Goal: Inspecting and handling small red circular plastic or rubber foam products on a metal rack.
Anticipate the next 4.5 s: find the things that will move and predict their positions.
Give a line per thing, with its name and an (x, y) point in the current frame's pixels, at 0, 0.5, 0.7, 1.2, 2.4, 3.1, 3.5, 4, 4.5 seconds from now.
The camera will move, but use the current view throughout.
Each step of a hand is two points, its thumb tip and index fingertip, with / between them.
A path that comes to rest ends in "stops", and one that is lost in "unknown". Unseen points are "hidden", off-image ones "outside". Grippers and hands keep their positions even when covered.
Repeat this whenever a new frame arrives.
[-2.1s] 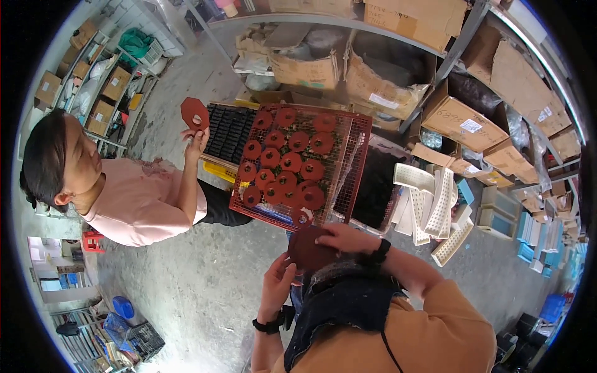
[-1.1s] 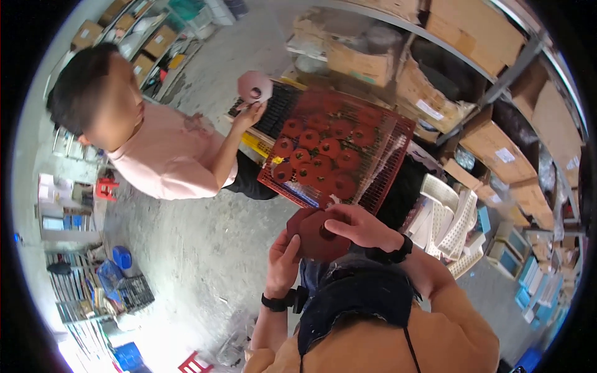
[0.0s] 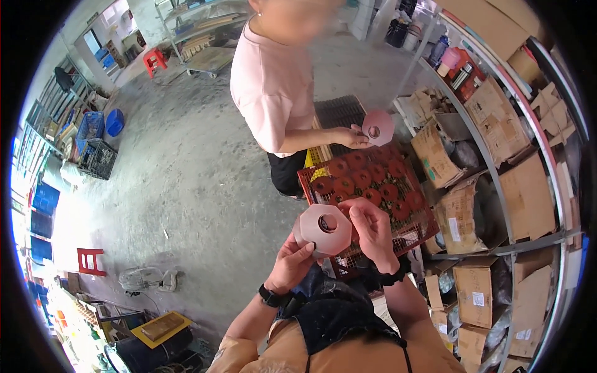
red octagonal disc with hole: (326, 229) (325, 223) (333, 221) (383, 210) hidden hidden hidden hidden hidden
left hand: (311, 242)/(311, 221) (311, 239)/(311, 216) (314, 240)/(314, 218) (315, 238)/(315, 216) (317, 245)/(315, 221) (318, 246)/(321, 232) (318, 246)/(322, 230) (318, 248)/(320, 230) (319, 256)/(322, 239)
right hand: (353, 207)/(343, 208) (345, 222)/(340, 210) (352, 216)/(346, 204) (401, 211)/(397, 200) (340, 235)/(339, 233) (347, 221)/(347, 225) (350, 220)/(348, 225) (329, 241)/(336, 233) (335, 238)/(338, 238)

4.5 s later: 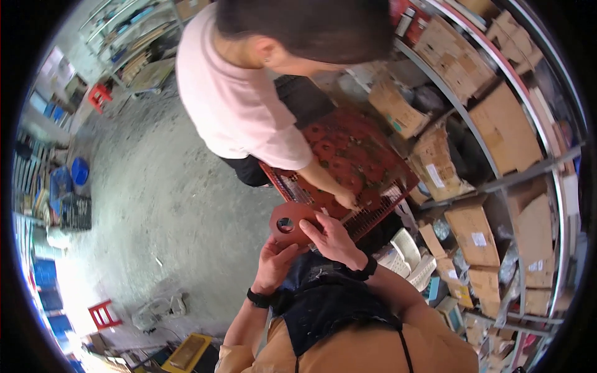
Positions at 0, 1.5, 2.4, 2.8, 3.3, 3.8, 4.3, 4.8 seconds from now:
red octagonal disc with hole: (293, 225) (328, 244) (360, 218) (352, 197) stops
red disc with white patch: hidden (318, 215) (318, 215) (318, 215) (313, 218) (308, 230) (287, 222) (268, 221)
left hand: (294, 245)/(292, 226) (296, 246)/(296, 237) (260, 257)/(259, 253) (249, 255)/(248, 253) (231, 252)/(231, 252) (249, 241)/(249, 239) (275, 233)/(281, 223) (262, 228)/(269, 229)
right hand: (304, 223)/(308, 222) (311, 247)/(312, 245) (355, 225)/(359, 225) (335, 230)/(343, 230) (311, 224)/(323, 229) (308, 235)/(311, 236) (297, 235)/(298, 226) (285, 236)/(290, 227)

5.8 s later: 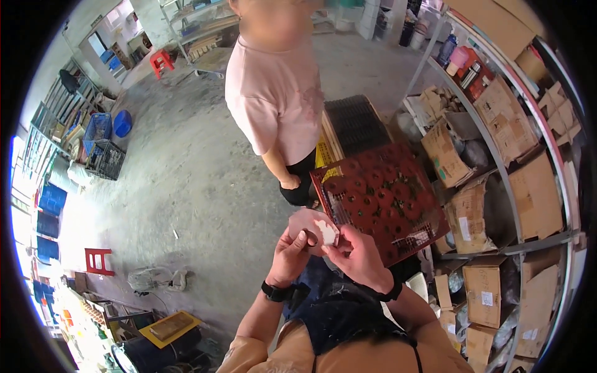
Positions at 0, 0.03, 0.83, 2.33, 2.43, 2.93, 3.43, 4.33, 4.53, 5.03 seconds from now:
red disc with white patch: (312, 231) (313, 230) (326, 225) (330, 222) (333, 223) (346, 240) (348, 240) (345, 242) (342, 238) (351, 239)
left hand: (302, 232)/(309, 224) (304, 233)/(311, 224) (323, 240)/(325, 219) (305, 218)/(317, 199) (315, 226)/(323, 210) (342, 241)/(343, 227) (326, 232)/(336, 218) (331, 227)/(342, 221) (327, 227)/(335, 215) (340, 250)/(341, 227)
right hand: (327, 247)/(332, 238) (327, 246)/(332, 237) (347, 228)/(350, 232) (347, 235)/(347, 222) (352, 232)/(351, 219) (359, 224)/(355, 220) (367, 223)/(354, 217) (359, 228)/(350, 223) (361, 229)/(352, 225) (366, 225)/(360, 228)

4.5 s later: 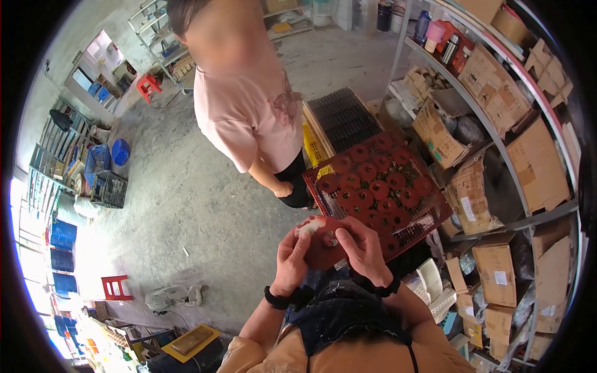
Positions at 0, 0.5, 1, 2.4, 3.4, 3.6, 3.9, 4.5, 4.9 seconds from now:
red disc with white patch: (321, 242) (330, 242) (321, 245) (350, 251) (356, 266) (423, 237) (461, 245) (417, 240) (487, 277)
left hand: (306, 232)/(315, 219) (324, 252)/(322, 229) (311, 231)/(316, 225) (342, 238)/(345, 237) (347, 231)/(341, 190) (330, 237)/(320, 195) (367, 261)/(365, 213) unknown
right hand: (340, 230)/(332, 227) (346, 225)/(341, 228) (333, 238)/(331, 232) (357, 246)/(351, 235) (375, 250)/(367, 263) (446, 238)/(433, 247) (464, 247)/(461, 245) (430, 240)/(430, 231) (488, 266)/(494, 262)

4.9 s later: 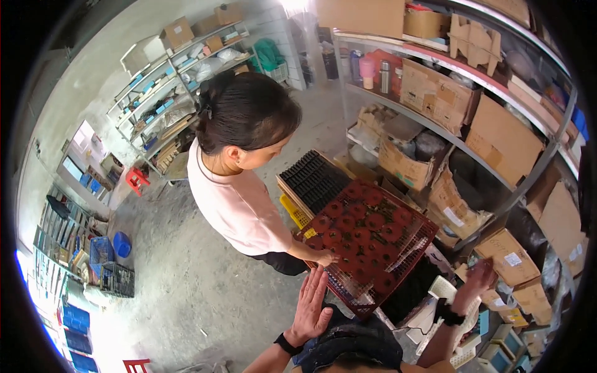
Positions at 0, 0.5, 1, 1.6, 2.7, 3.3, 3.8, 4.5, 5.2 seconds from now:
red disc with white patch: (483, 273) (364, 282) (320, 284) (315, 279) (319, 257) (311, 270) (302, 281) (295, 268) (262, 199)
right hand: (480, 263)/(485, 257) (372, 281)/(362, 276) (337, 293)/(343, 269) (329, 283)/(320, 265) (365, 305)/(363, 298) (364, 304)/(360, 299) (359, 303)/(356, 300) (360, 306)/(358, 303) (499, 291)/(501, 284)

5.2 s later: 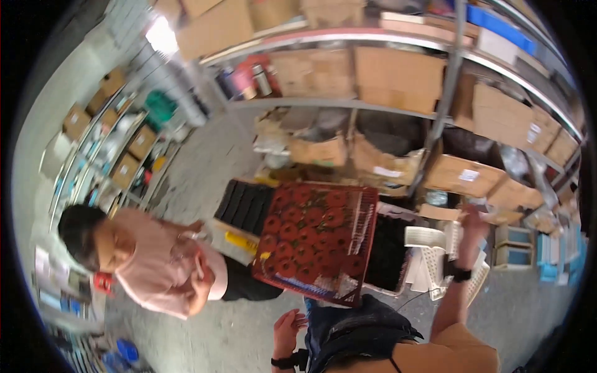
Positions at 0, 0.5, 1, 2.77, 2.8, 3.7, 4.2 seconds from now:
red octagonal disc with hole: (347, 286) (347, 286) (347, 286) hidden hidden (360, 266) (354, 267)
left hand: (291, 314)/(298, 311) (319, 306)/(321, 302) (319, 314)/(322, 310) (298, 353)/(300, 354) (298, 359)/(301, 360) outside outside
right hand: (470, 218)/(469, 210) (328, 327)/(322, 322) (332, 321)/(328, 315) (396, 298)/(398, 298) (410, 300)/(413, 299) (361, 270)/(362, 271) (357, 272)/(358, 277)

